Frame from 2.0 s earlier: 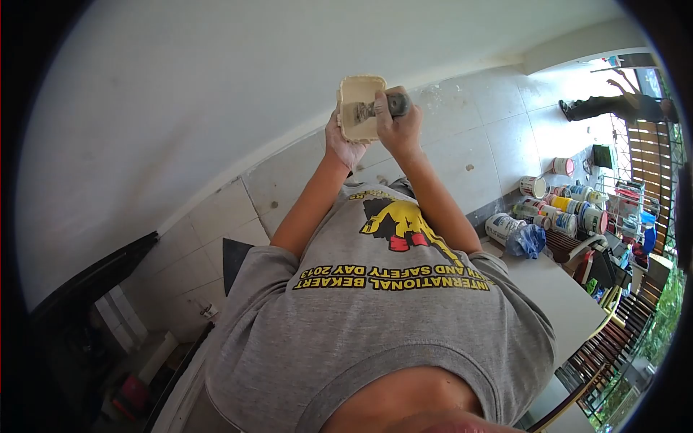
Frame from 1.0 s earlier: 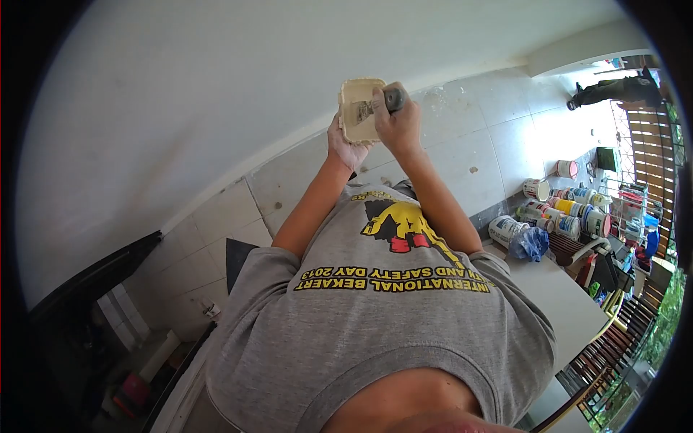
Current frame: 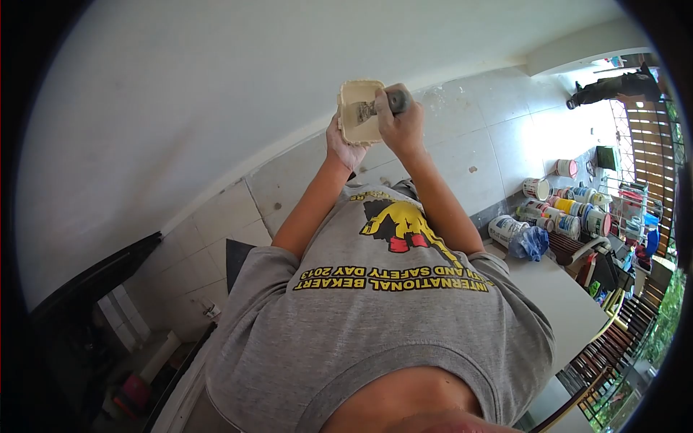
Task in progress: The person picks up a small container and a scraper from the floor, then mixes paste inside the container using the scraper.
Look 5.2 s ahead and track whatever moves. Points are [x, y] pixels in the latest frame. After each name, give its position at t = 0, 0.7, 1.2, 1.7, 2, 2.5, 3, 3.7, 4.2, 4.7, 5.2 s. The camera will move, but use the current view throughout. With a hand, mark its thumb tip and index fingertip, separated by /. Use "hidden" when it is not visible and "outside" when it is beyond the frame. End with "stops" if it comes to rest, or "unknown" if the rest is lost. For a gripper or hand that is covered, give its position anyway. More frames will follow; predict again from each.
metal scraper with dark handle: [380, 105] [375, 114] [376, 114] [375, 112] [375, 111] [379, 110] [374, 109] [375, 109] [377, 106] [366, 108] [366, 107]
right hand: [378, 93]/[382, 100] [371, 104]/[377, 108] [373, 101]/[376, 105] [374, 99]/[377, 107] [375, 98]/[378, 104] [380, 96]/[382, 104] [373, 97]/[379, 103] [374, 96]/[379, 103] [376, 92]/[380, 100] [364, 96]/[371, 102] [363, 96]/[368, 103]

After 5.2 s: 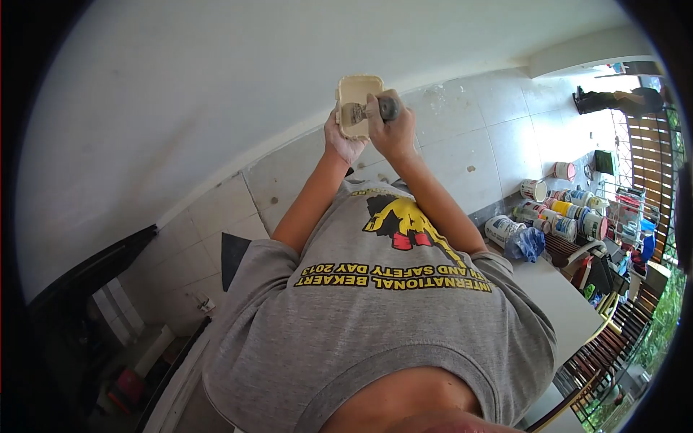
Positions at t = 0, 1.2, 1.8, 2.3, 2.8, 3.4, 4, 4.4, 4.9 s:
metal scraper with dark handle: [370, 110] [376, 114] [381, 115] [377, 113] [385, 110] [377, 114] [380, 112] [390, 110] [393, 110]
right hand: [368, 99]/[373, 106] [376, 100]/[381, 107] [379, 101]/[384, 106] [373, 101]/[379, 106] [378, 99]/[384, 103] [375, 102]/[379, 107] [380, 100]/[385, 105] [385, 96]/[388, 101] [388, 101]/[393, 104]

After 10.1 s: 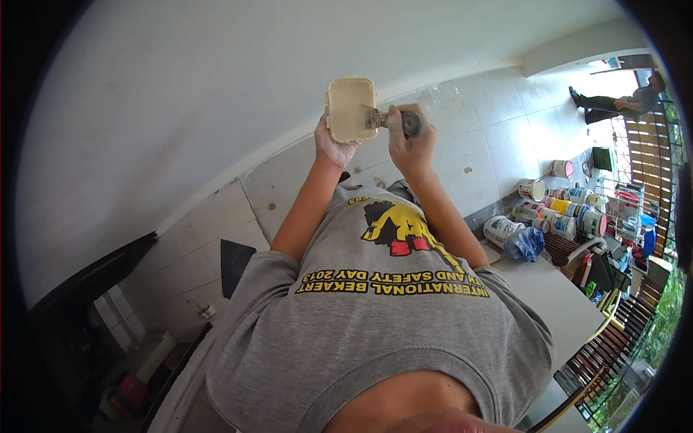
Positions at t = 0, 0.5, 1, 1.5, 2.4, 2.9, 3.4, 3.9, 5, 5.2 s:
small beige rectangular container: [352, 109] [352, 108] [353, 108] [352, 107] [356, 109] [357, 111] [360, 114] [357, 112] [373, 112] [366, 111]
metal scraper with dark handle: [389, 120] [386, 121] [387, 121] [386, 123] [388, 120] [390, 121] [388, 120] [392, 117] [366, 123] [377, 125]
left hand: [327, 106]/[348, 93] [328, 106]/[349, 93] [330, 107]/[349, 94] [331, 105]/[350, 94] [335, 103]/[356, 93] [335, 105]/[355, 96] [335, 108]/[353, 98] [333, 109]/[353, 98] [344, 106]/[365, 99] [337, 108]/[366, 102]
right hand: [385, 108]/[389, 113] [387, 110]/[389, 114] [385, 111]/[390, 115] [383, 115]/[390, 118] [384, 109]/[392, 113] [388, 108]/[394, 113] [381, 110]/[389, 114] [390, 104]/[395, 112] [364, 129]/[366, 121] [381, 136]/[378, 123]

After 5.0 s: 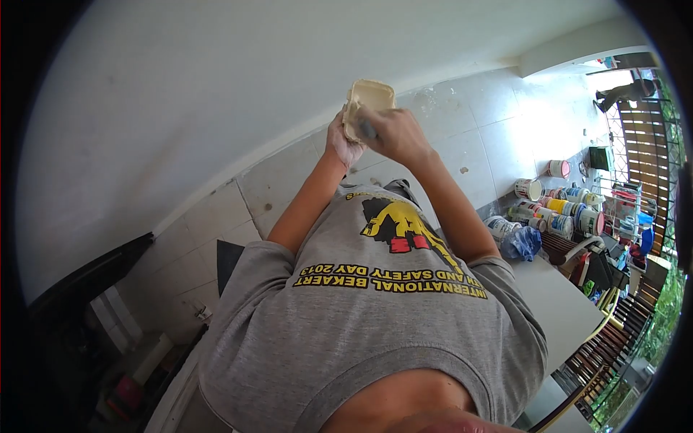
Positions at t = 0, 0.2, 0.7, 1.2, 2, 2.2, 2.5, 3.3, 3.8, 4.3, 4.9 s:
metal scraper with dark handle: [363, 121] [373, 123] [415, 103] [398, 122] [387, 126] [397, 118] [398, 115] [396, 117] [394, 117] [407, 109] [393, 106]
left hand: [341, 106]/[361, 99] [334, 107]/[363, 102] [329, 106]/[361, 102] [337, 105]/[367, 105] [332, 108]/[363, 103] [331, 105]/[362, 100] [324, 104]/[358, 97] [323, 109]/[354, 100] [325, 104]/[356, 97] [325, 108]/[357, 99] [329, 97]/[368, 90]
right hand: [360, 127]/[362, 119] [377, 134]/[374, 121] [418, 91]/[414, 97] [408, 110]/[400, 117] [384, 130]/[383, 121] [390, 118]/[390, 112] [394, 112]/[391, 113] [398, 109]/[393, 112] [401, 107]/[395, 111] [413, 98]/[408, 105] [397, 95]/[392, 102]

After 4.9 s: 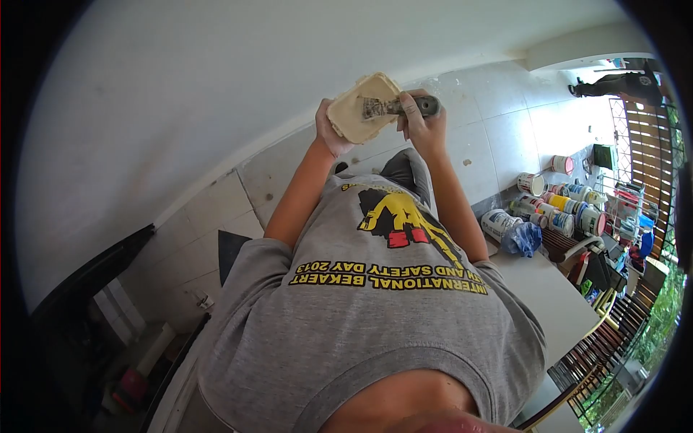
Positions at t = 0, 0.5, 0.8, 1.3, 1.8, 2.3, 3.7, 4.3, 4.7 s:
small beige rectangular container: [365, 108] [377, 86] [393, 75] [403, 68] [401, 75] [388, 81] [409, 68] [410, 80] [396, 94]
metal scraper with dark handle: [400, 107] [419, 84] [434, 71] [448, 63] [445, 85] [445, 41] [451, 64] [432, 78] [424, 90]
left hand: [334, 95]/[374, 88] [342, 77]/[371, 71] [357, 71]/[386, 61] [372, 75]/[389, 59] [371, 90]/[385, 68] [352, 80]/[377, 69] [379, 60]/[406, 56] [383, 58]/[413, 65] [374, 69]/[405, 79]
right hand: [405, 97]/[399, 103] [427, 96]/[420, 80] [430, 77]/[428, 63] [454, 69]/[443, 52] [458, 91]/[440, 76] [443, 37]/[439, 41] [450, 60]/[444, 61] [431, 71]/[430, 74] [417, 83]/[417, 85]

